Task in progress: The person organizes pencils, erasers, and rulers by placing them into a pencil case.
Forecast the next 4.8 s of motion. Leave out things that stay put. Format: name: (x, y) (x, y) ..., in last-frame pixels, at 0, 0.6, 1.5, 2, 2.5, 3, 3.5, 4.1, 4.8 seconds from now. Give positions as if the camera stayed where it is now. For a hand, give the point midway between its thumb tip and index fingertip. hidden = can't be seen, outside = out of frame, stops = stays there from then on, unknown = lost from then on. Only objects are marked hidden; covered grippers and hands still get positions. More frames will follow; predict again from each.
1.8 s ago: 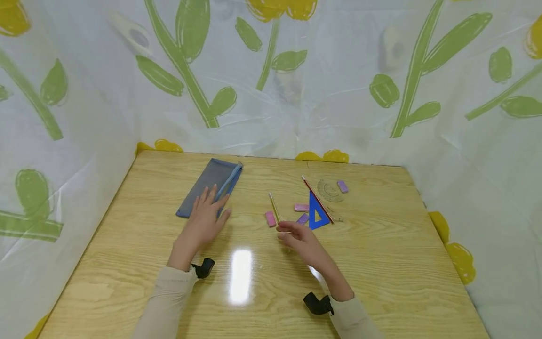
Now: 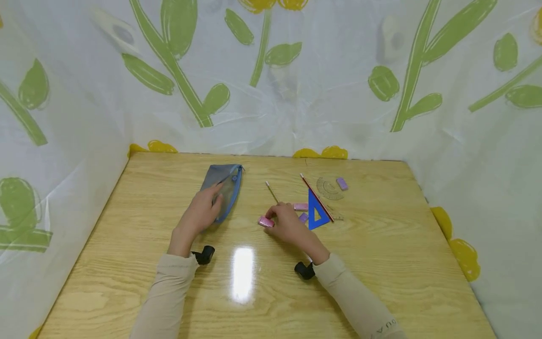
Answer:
blue-gray mesh pencil case: (220, 190) (227, 193) (230, 196) (231, 199) (233, 200) (234, 201) stops
pink eraser: (266, 222) (267, 222) (267, 209) (262, 206) (256, 199) (253, 194) (250, 192) (248, 189) (236, 204)
right hand: (263, 226) (266, 224) (266, 212) (261, 209) (255, 202) (252, 197) (249, 194) (247, 192) (254, 189)

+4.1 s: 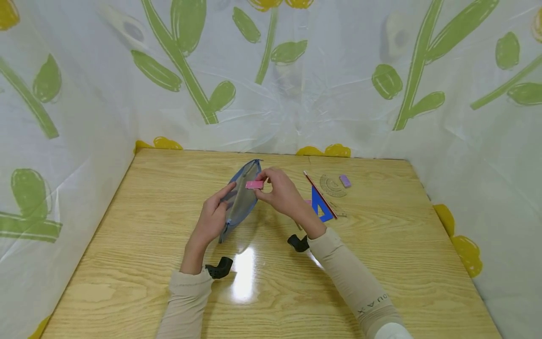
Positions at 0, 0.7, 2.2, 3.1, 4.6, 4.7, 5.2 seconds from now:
pink eraser: (254, 185) (241, 199) hidden hidden (241, 202) stops
yellow pencil: (281, 187) (281, 187) (281, 187) (284, 205) (291, 209) stops
right hand: (252, 188) (259, 184) (285, 193) (278, 197) (280, 193) (280, 193) (280, 188)

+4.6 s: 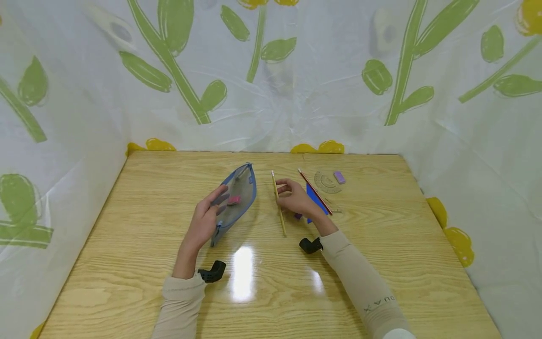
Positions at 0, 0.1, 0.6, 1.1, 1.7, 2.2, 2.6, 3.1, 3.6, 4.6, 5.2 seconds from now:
yellow pencil: (279, 202) (279, 203) (276, 201) (277, 180) (259, 181) (248, 186) (244, 187) (236, 195) stops
right hand: (274, 191) (274, 191) (274, 186) (277, 171) (262, 170) (249, 174) (244, 176) (241, 177) (242, 179) (276, 199) (304, 201)

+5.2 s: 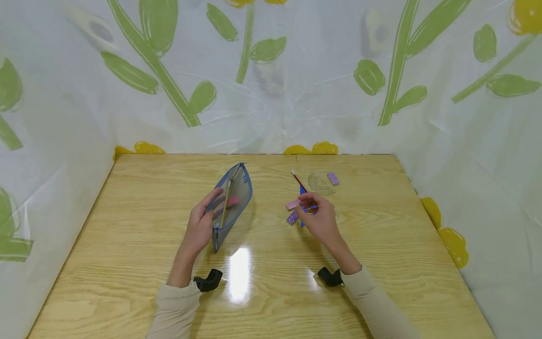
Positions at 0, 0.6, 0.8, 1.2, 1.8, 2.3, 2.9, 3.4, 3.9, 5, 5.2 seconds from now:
light pink eraser: (293, 204) (293, 204) (293, 204) (293, 205) (282, 207) (278, 209) (276, 207) (276, 203) (270, 203) (240, 202) (238, 203)
blue triangle ruler: (304, 202) (304, 202) (304, 202) (304, 202) (294, 200) (288, 198) (285, 207) stops
right hand: (296, 205) (300, 206) (299, 207) (297, 209) (286, 211) (280, 213) (276, 210) (275, 206) (269, 205) (239, 203) (237, 203)

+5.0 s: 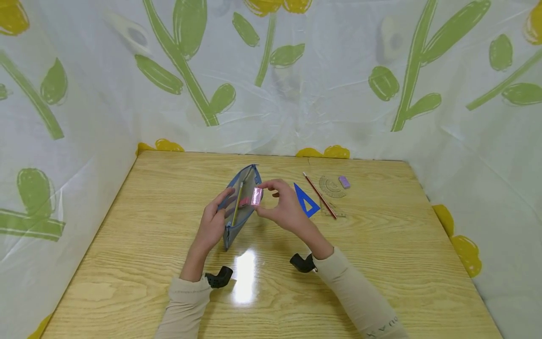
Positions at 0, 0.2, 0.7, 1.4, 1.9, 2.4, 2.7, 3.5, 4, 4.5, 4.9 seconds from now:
light pink eraser: (257, 197) (255, 198) (253, 199) (239, 216) stops
right hand: (254, 199) (252, 199) (249, 202) (245, 206) (247, 206) (259, 209) (272, 215) (297, 219) (302, 215) (297, 218) (296, 218)

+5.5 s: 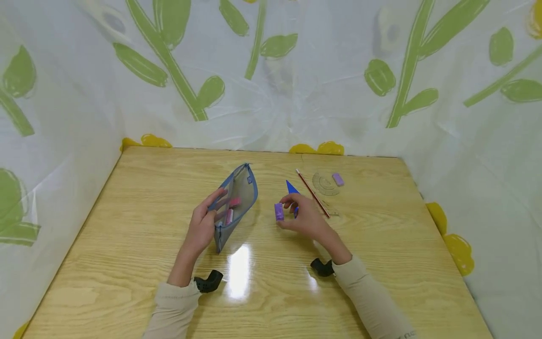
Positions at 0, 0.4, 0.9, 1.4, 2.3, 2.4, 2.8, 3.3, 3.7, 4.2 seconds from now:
blue-gray mesh pencil case: (235, 204) (235, 205) (234, 206) (234, 207) (233, 209) (234, 210) (233, 209) (213, 207) (216, 207) (220, 208)
purple eraser: (279, 212) (266, 207) (254, 204) (249, 200) (246, 200) (244, 205) (243, 204) (229, 196) (231, 196) (233, 199)
left hand: (215, 199) (216, 200) (214, 200) (215, 201) (216, 202) (216, 202) (215, 201) (192, 203) (192, 202) (198, 203)
right hand: (277, 216) (264, 211) (251, 208) (245, 203) (244, 196) (244, 196) (249, 194) (272, 189) (293, 193) (296, 199)

